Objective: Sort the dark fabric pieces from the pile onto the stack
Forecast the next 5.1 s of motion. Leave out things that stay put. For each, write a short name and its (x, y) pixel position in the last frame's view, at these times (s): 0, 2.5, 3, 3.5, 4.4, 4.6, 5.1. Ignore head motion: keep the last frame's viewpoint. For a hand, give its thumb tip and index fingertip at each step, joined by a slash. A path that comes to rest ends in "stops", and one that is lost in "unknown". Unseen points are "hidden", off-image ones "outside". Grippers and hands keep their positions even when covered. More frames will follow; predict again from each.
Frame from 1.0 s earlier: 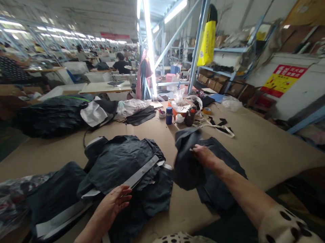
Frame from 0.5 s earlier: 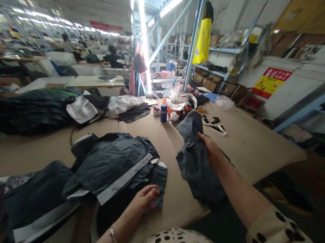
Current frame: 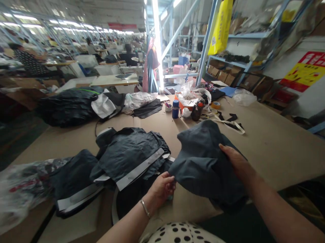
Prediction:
dark fabric piece: (202, 161) hidden (219, 148) (219, 148) hidden hidden hidden
dark fabric piece: (129, 155) hidden (115, 186) (158, 158) (209, 163) (219, 159) (219, 159)
dark fabric piece: hidden hidden hidden hidden (121, 151) (122, 150) (117, 165)
left hand: (174, 178)/(172, 175) (101, 182)/(112, 171) (108, 170)/(115, 165) (141, 153)/(145, 152) (118, 170)/(122, 166) (118, 166)/(121, 169) (112, 170)/(114, 168)

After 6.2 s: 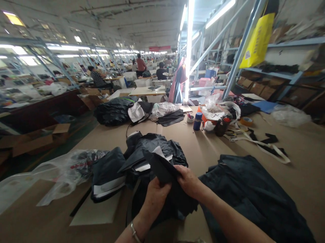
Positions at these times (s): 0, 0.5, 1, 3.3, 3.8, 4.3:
dark fabric piece: (170, 179) (195, 188) (188, 190) (233, 201) (237, 203) hidden
left hand: (173, 182)/(172, 177) (162, 211)/(175, 197) (158, 177)/(161, 178) unknown

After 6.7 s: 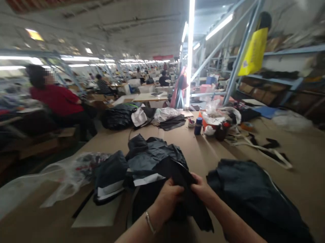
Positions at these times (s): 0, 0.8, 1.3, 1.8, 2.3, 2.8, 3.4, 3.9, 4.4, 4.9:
dark fabric piece: (184, 189) (171, 199) (172, 192) (193, 177) (252, 194) stops
dark fabric piece: (147, 157) (147, 157) (147, 157) (147, 157) (156, 159) (160, 182) (158, 172) (184, 195) (175, 192) (185, 190)
left hand: (186, 193)/(188, 181) (160, 165)/(162, 165) (170, 159)/(168, 161) unknown
right hand: (191, 188)/(184, 180) (192, 213)/(198, 219) (179, 173)/(182, 174) (211, 159)/(213, 163) (254, 176)/(252, 172) (168, 185)/(161, 173) (172, 176)/(170, 178) (191, 169)/(183, 170) (190, 214)/(200, 214) (192, 181)/(191, 181)

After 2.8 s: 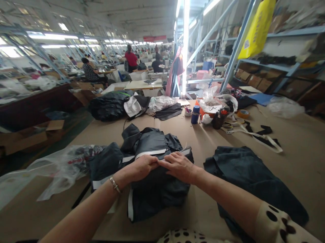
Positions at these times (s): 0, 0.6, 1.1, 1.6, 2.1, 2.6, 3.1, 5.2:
dark fabric piece: (157, 172) (155, 162) (183, 183) (174, 181) (185, 179) (192, 169) (244, 188) (244, 188)
dark fabric piece: (151, 142) (151, 142) (151, 142) hidden hidden hidden (149, 145) (179, 169)
left hand: (161, 165)/(156, 171) (166, 167)/(166, 166) (169, 203)/(179, 189) (160, 159)/(159, 161) (163, 148)/(165, 151) (172, 149)/(174, 145) (147, 153)/(149, 153) (161, 154)/(163, 158)
right hand: (166, 173)/(158, 163) (170, 165)/(167, 167) (188, 157)/(181, 159) (188, 198)/(198, 198) (190, 170)/(189, 170) (215, 156)/(210, 155) (245, 170)/(243, 165) unknown

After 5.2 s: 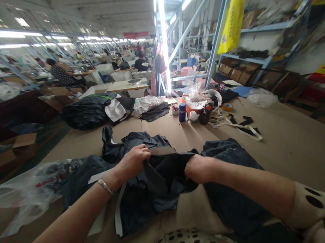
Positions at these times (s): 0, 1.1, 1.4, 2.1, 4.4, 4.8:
dark fabric piece: (168, 172) (224, 173) (232, 177) (232, 177) hidden hidden
dark fabric piece: hidden (139, 148) (141, 145) (166, 160) (243, 178) (243, 178)
dark fabric piece: hidden hidden hidden (138, 155) (144, 155) (147, 156)
left hand: (145, 162)/(146, 165) (154, 158)/(157, 155) (140, 151)/(142, 154) (167, 163)/(166, 167) (158, 170)/(160, 162) (154, 163)/(155, 166)

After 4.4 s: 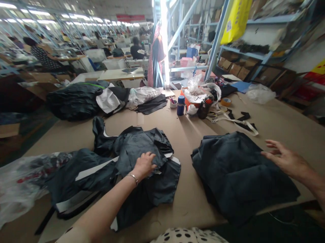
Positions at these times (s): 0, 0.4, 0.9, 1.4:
dark fabric piece: (140, 150) (143, 151) (148, 166) (159, 166)
left hand: (155, 165)/(157, 157) (150, 158)/(152, 161) (139, 151)/(138, 154) (169, 162)/(166, 158)

